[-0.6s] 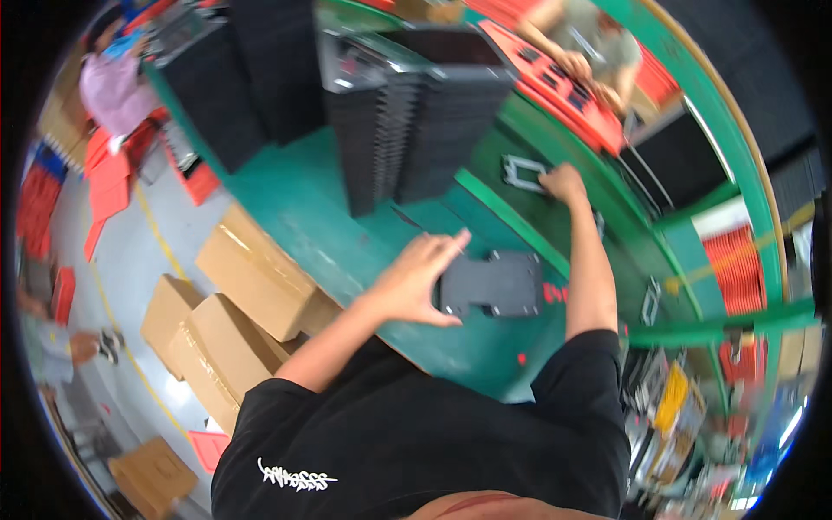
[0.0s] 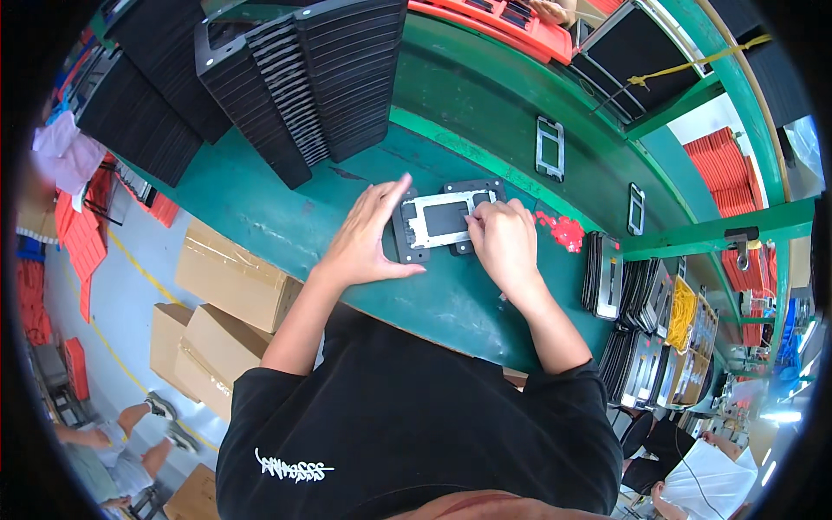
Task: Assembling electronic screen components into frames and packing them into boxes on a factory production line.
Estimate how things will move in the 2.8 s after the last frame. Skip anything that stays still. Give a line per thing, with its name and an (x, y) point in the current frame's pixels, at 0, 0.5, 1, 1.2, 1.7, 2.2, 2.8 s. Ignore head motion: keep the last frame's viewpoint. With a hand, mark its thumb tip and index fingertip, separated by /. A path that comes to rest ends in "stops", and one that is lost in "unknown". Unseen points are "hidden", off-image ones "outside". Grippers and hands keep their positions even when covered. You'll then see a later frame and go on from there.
silver phone frame: (449, 218) (479, 225) (506, 222) stops
phone screen panel with silver back: (607, 276) (607, 276) (608, 263) (579, 238) (473, 311) (468, 319) (440, 243)
left hand: (419, 267)/(412, 178) (404, 268)/(420, 220) (385, 281)/(389, 248) (446, 307)/(452, 255) (447, 342)/(475, 291) (439, 362)/(462, 289) (385, 234)/(450, 232)
right hand: (473, 222)/(483, 221) (476, 237)/(486, 224) (591, 283)/(601, 269) (578, 271)/(582, 252) (490, 310)/(482, 281) (515, 327)/(516, 322) (485, 251)/(475, 236)

